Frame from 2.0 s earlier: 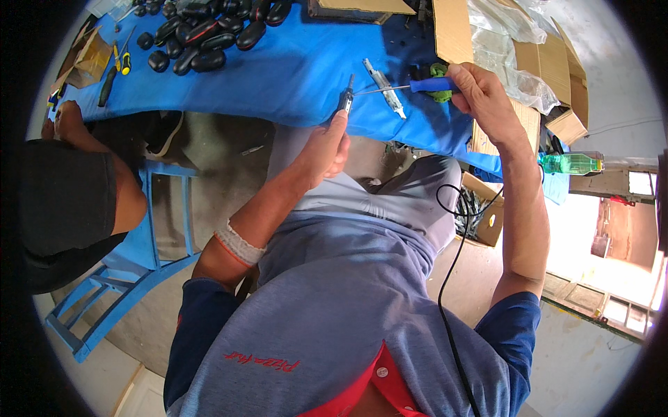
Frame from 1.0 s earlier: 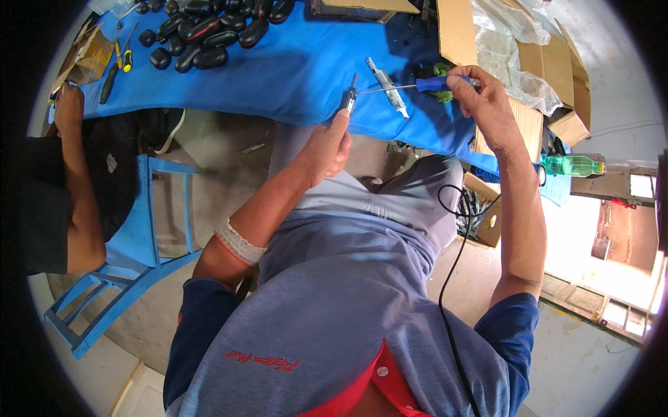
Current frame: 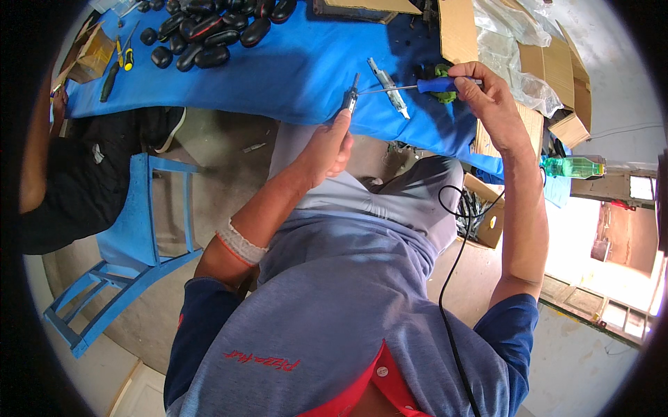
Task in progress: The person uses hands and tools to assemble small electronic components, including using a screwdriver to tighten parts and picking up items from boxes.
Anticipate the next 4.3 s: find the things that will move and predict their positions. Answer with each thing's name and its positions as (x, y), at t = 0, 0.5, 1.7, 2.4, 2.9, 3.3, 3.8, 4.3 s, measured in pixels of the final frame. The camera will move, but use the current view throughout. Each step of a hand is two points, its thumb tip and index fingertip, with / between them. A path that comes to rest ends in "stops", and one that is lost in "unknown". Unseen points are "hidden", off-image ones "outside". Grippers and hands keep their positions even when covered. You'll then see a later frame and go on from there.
right hand: (458, 71)/(450, 78) (457, 72)/(452, 79) (454, 78)/(450, 81) (461, 75)/(463, 87) (457, 77)/(450, 80) (457, 79)/(451, 82) (455, 85)/(451, 77) (453, 81)/(447, 74)

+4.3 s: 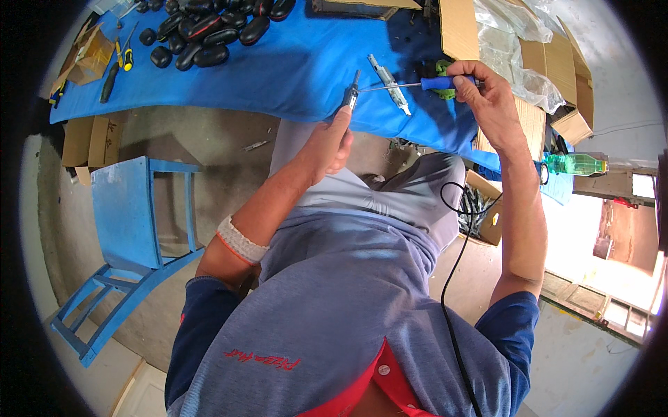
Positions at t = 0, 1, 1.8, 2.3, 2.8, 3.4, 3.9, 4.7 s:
blue-handled screwdriver: (430, 83) (417, 89) (416, 88) (416, 88) (416, 88) (417, 88) (434, 98) (419, 133)
right hand: (455, 77)/(449, 70) (428, 105)/(433, 101) (366, 92)/(370, 94) (413, 51)/(410, 53) outside (432, 118)/(437, 113) (445, 128)/(447, 117) (446, 150)/(444, 143)

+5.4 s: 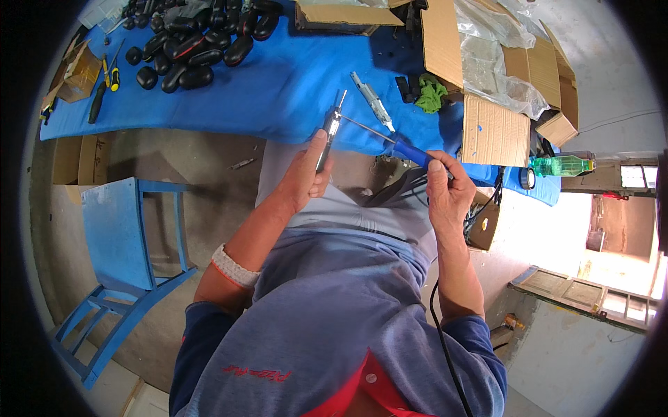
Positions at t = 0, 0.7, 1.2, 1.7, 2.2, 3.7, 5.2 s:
blue-handled screwdriver: (404, 149) (407, 136) (404, 112) (401, 101) (391, 97) (389, 93) (389, 90)
right hand: (430, 163)/(428, 156) (441, 146)/(434, 139) (442, 100)/(432, 107) (436, 76)/(441, 101) (419, 79)/(426, 88) (411, 77)/(419, 84) (410, 64)/(434, 86)

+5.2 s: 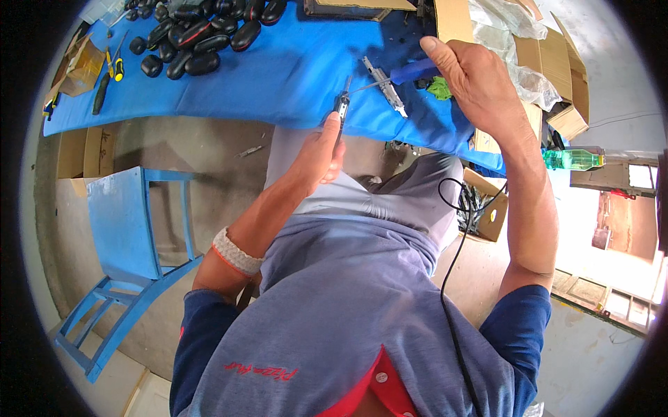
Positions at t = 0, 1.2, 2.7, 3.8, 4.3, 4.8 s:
right hand: (425, 48)/(448, 72) (428, 44)/(457, 67) (427, 56)/(438, 63) (431, 53)/(437, 53) (433, 58)/(446, 58) (432, 55)/(453, 65)

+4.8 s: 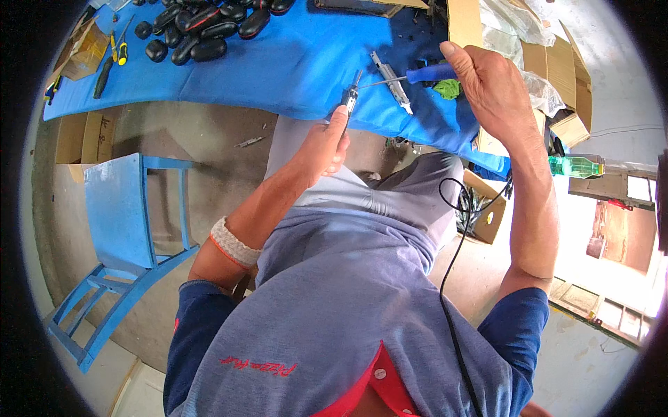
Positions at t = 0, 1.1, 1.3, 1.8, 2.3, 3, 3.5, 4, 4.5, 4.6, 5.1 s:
blue-handled screwdriver: (417, 75) (414, 73) (416, 75) (419, 68) (418, 70) (456, 74) (416, 93) (429, 95) (438, 111) (432, 97) (416, 87)
right hand: (442, 54)/(461, 65) (451, 74)/(443, 60) (449, 69)/(444, 55) (450, 49)/(455, 56) (446, 55)/(449, 47) (485, 99)/(488, 82) (429, 115)/(437, 108) (436, 120)/(445, 112) (458, 129)/(458, 123) (443, 117)/(450, 112) (381, 105)/(381, 110)

